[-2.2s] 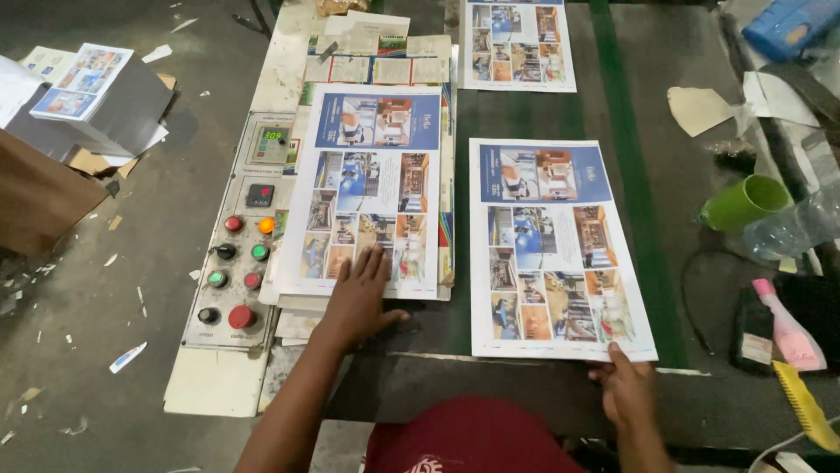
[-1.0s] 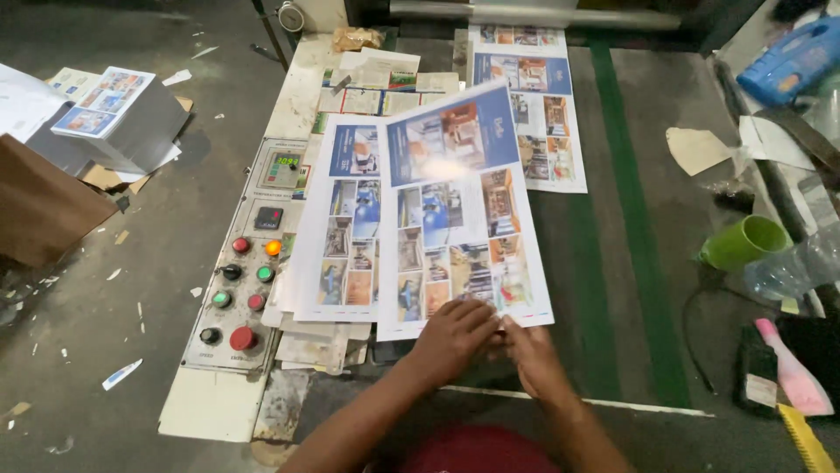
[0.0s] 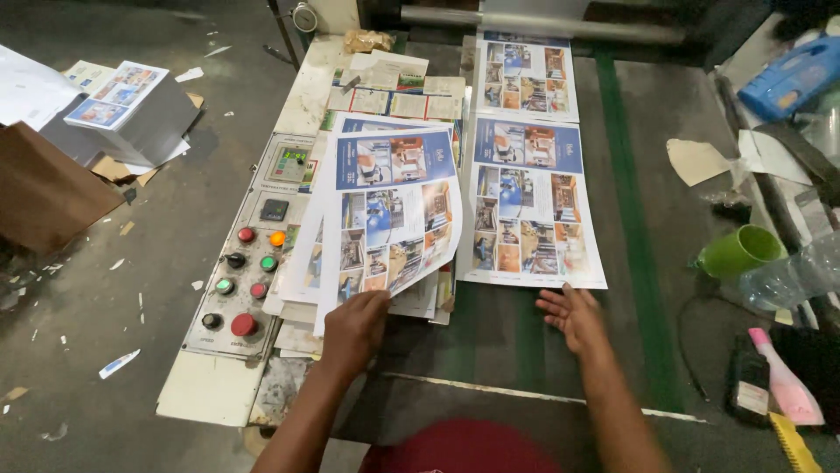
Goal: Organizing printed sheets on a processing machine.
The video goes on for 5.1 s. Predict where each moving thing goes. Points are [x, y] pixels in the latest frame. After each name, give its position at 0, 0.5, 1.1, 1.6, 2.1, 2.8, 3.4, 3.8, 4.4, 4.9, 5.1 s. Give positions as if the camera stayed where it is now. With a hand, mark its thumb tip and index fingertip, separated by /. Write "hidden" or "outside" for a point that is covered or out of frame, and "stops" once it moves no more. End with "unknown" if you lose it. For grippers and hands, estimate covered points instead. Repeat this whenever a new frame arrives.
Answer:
printed brochure sheet: [529, 197] [531, 81] [531, 81] [531, 81] [531, 81] [531, 81] hidden hidden hidden hidden hidden
printed brochure sheet: [391, 217] [462, 259] [554, 292] [534, 250] [532, 181] [524, 58] stops
printed brochure sheet: [315, 223] [315, 223] [381, 225] [384, 229] [380, 205] [487, 302] [542, 291] [534, 247] [525, 146] [546, 129] [546, 129]
printed brochure sheet: hidden hidden hidden hidden hidden [355, 224] [386, 226] [379, 217] [382, 194] [448, 254] [504, 282]
left hand: [386, 309]/[389, 298] [469, 367]/[470, 351] [399, 316]/[399, 303] [398, 326]/[397, 323] [383, 305]/[387, 297] [453, 358]/[452, 332] [395, 319]/[394, 317] [394, 319]/[395, 317] [390, 301]/[391, 297] [496, 371]/[494, 350] [460, 350]/[459, 326]
right hand: [567, 289]/[560, 284] [529, 343]/[521, 334] [614, 394]/[616, 381] [577, 346]/[573, 337] [567, 260]/[563, 261] [566, 355]/[567, 339] [606, 375]/[614, 355] [597, 336]/[605, 317] [579, 230]/[590, 227] [507, 346]/[493, 340] [567, 354]/[558, 345]

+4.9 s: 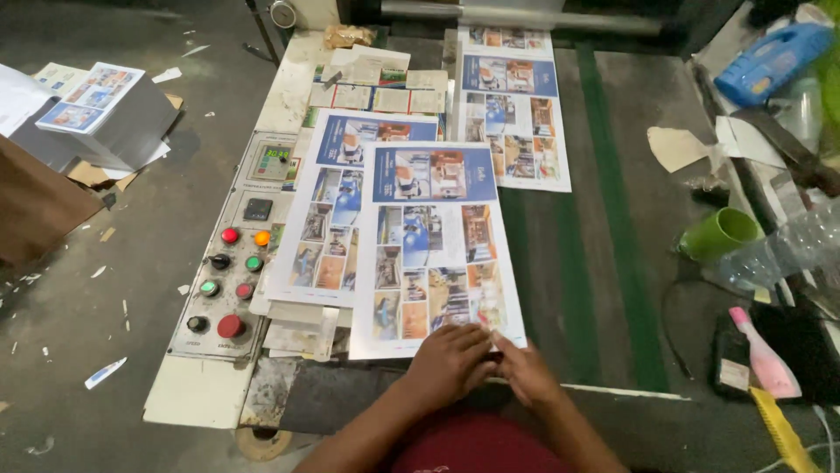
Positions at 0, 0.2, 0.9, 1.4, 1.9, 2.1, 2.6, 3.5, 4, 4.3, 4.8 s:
printed brochure sheet: [436, 247] [492, 275] [537, 244] [522, 133] [522, 133] [522, 133] [522, 133] [522, 133] hidden hidden hidden
printed brochure sheet: [335, 210] [335, 210] [382, 210] [377, 192] [436, 263] [496, 269] [539, 277] [534, 69] stops
printed brochure sheet: hidden hidden hidden hidden [337, 216] [337, 216] [364, 227] [436, 223] [558, 263] [577, 277] [554, 217]
printed brochure sheet: hidden hidden hidden hidden hidden hidden hidden [327, 203] [327, 203] [395, 202] [406, 208]
left hand: [487, 364]/[485, 343] [452, 344]/[451, 321] [397, 308]/[400, 302] [393, 294]/[395, 289] [490, 366]/[490, 344] [435, 328]/[426, 303] [385, 312]/[385, 309] [425, 320]/[424, 307] [428, 318]/[414, 294] [402, 307]/[391, 289] [393, 300]/[387, 302]
right hand: [499, 340]/[485, 334] [558, 347]/[549, 339] [575, 323]/[570, 316] [561, 245]/[559, 241] [519, 338]/[506, 332] [581, 347]/[574, 342] [605, 372]/[603, 363] [499, 326]/[492, 311] [582, 359]/[572, 350] [596, 374]/[587, 364] [556, 301]/[550, 295]

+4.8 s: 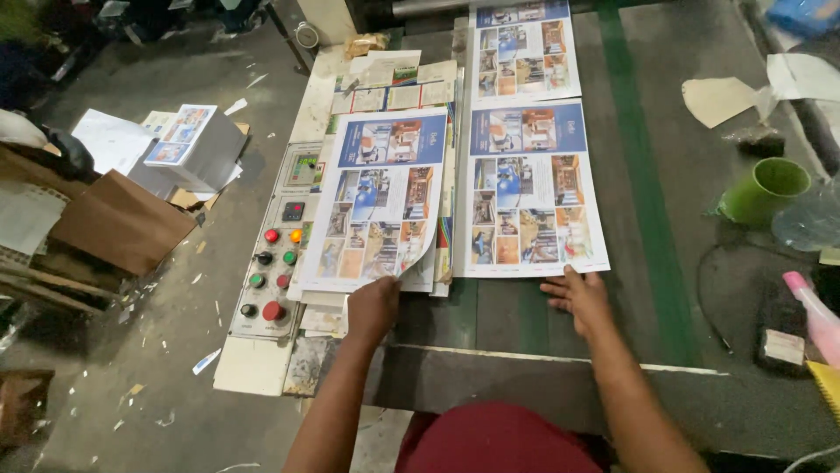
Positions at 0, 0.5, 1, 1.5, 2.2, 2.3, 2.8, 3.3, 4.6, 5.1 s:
printed brochure sheet: [532, 187] [499, 128] [499, 128] [499, 128] [499, 128] [499, 128] [499, 128] hidden hidden hidden
printed brochure sheet: [378, 200] [402, 278] [487, 284] [444, 279] [465, 134] [438, 100] stops
printed brochure sheet: hidden [329, 209] [329, 209] [329, 209] [354, 183] [349, 187] [479, 244] [550, 283] [427, 58] [427, 58]
printed brochure sheet: hidden hidden hidden hidden hidden hidden [351, 193] [372, 200] [415, 225] [541, 249]
left hand: [397, 287]/[393, 289] [493, 365]/[488, 352] [394, 311]/[375, 271] [384, 298]/[375, 279] [366, 277]/[367, 271] [382, 283]/[379, 270] [421, 290]/[413, 267] [383, 273]/[385, 270] [471, 326]/[470, 303] [420, 298]/[402, 267]
right hand: [566, 271]/[562, 266] [505, 338]/[494, 344] [610, 364]/[622, 342] [618, 375]/[623, 364] [570, 242]/[575, 236] [557, 259]/[562, 250] [564, 323]/[557, 319] [632, 399]/[630, 385] [500, 321]/[496, 307] [632, 354]/[631, 344]

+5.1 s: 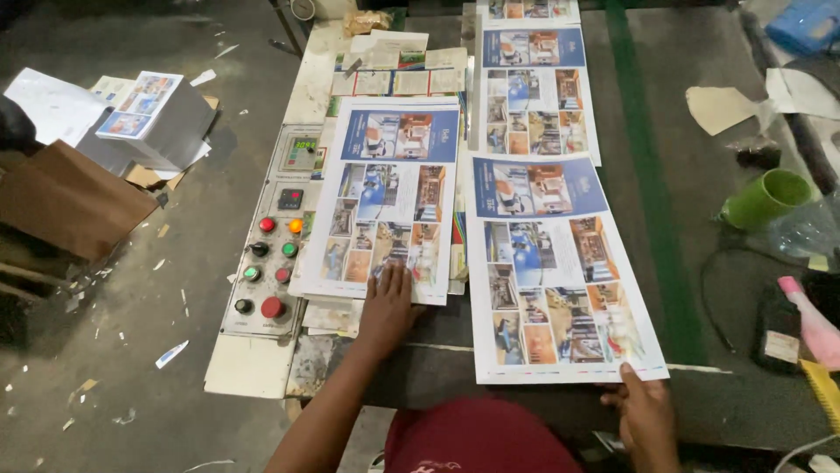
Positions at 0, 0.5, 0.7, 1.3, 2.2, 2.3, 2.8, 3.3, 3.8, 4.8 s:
printed brochure sheet: [554, 263] [544, 228] [542, 206] [539, 94] [539, 94] [539, 94] [539, 94] [539, 94] hidden hidden
printed brochure sheet: [385, 197] [399, 218] [392, 237] [463, 301] [548, 263] [549, 253] [533, 204] [529, 191] stops
printed brochure sheet: hidden [393, 115] [393, 115] [393, 115] [396, 226] [394, 227] [390, 239] [450, 295] [562, 311] [501, 194]
printed brochure sheet: hidden hidden hidden hidden [394, 143] [394, 143] [394, 143] [394, 143] [394, 143] [390, 240]
left hand: [421, 302]/[404, 269] [401, 288]/[400, 281] [398, 306]/[398, 290] [462, 341]/[459, 323] [407, 296]/[404, 292] [407, 299]/[403, 296] [417, 313]/[415, 305] [490, 355]/[488, 335] [410, 309]/[405, 285] [462, 334]/[462, 319]
right hand: [624, 366]/[623, 355] [592, 322]/[590, 311] [584, 298]/[580, 292] [549, 347]/[543, 342] [602, 354]/[598, 344] [599, 341]/[596, 331] [574, 290]/[570, 285] [541, 352]/[533, 347] [634, 399]/[633, 385] [549, 345]/[539, 337]

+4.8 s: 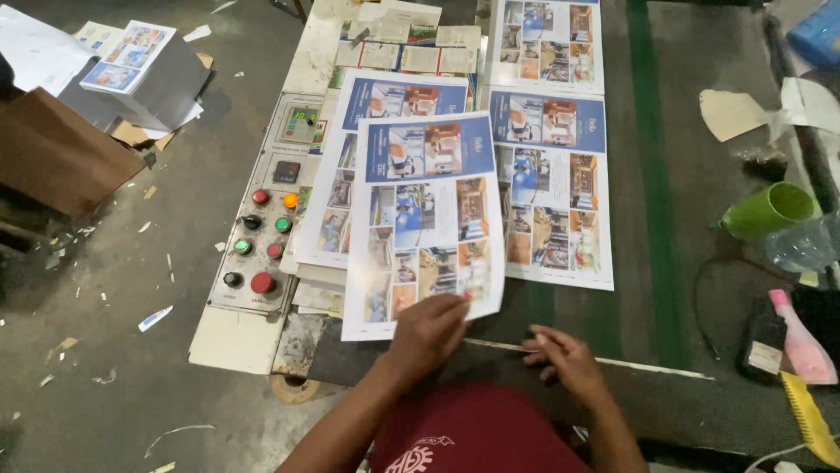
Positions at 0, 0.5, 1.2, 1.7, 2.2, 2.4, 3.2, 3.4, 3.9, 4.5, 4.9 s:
printed brochure sheet: [424, 223] [447, 273] [602, 297] [594, 282] [566, 229] [544, 183] outside stops
printed brochure sheet: [339, 171] [339, 171] [339, 171] [388, 186] [389, 182] [386, 174] [490, 145] [513, 159] [573, 175] outside outside
printed brochure sheet: hidden hidden hidden hidden hidden hidden [365, 157] [365, 157] [365, 157] [394, 184] [481, 222]
left hand: [466, 322]/[466, 307] [502, 370]/[509, 351] [389, 267]/[360, 235] [363, 274]/[362, 266] [356, 269]/[355, 271] [356, 270]/[357, 267] [471, 290]/[477, 270] [478, 293]/[480, 276] [413, 284]/[401, 250] [397, 267]/[398, 262] [492, 338]/[485, 309]
right hand: [546, 336]/[535, 328] [518, 345]/[513, 328] [656, 419]/[654, 404] [642, 401]/[639, 388] [611, 339]/[607, 328] [591, 282]/[588, 272] [500, 280]/[492, 269] [537, 290]/[533, 282] [578, 299]/[575, 289] [535, 258]/[528, 250] [526, 306]/[519, 298]

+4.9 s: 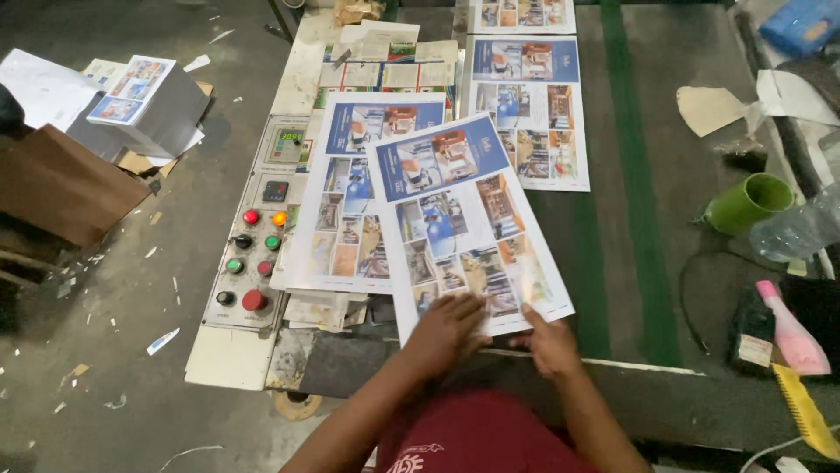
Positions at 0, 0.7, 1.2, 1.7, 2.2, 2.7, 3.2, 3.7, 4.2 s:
printed brochure sheet: [462, 230] [542, 240] [531, 170] [539, 90] stops
printed brochure sheet: [341, 191] [378, 183] [376, 182] [388, 203] [441, 243] [467, 236] [568, 228] [558, 178] [565, 72]
printed brochure sheet: hidden hidden hidden [369, 191] [369, 191] [369, 191] [369, 191] [407, 141] [427, 69]
left hand: [487, 344]/[481, 314] [404, 282]/[407, 273] [404, 282]/[408, 279] [418, 296]/[420, 290] [485, 322]/[484, 317] [481, 348]/[481, 339] [369, 291]/[341, 265] [367, 290]/[348, 269] [358, 281]/[349, 255]
right hand: [523, 311]/[518, 302] [584, 343]/[586, 331] [565, 259]/[560, 252] [534, 296]/[528, 286] [513, 327]/[496, 318] [526, 331]/[517, 330] [614, 327]/[610, 319] [598, 268]/[592, 261] [601, 163]/[599, 155]

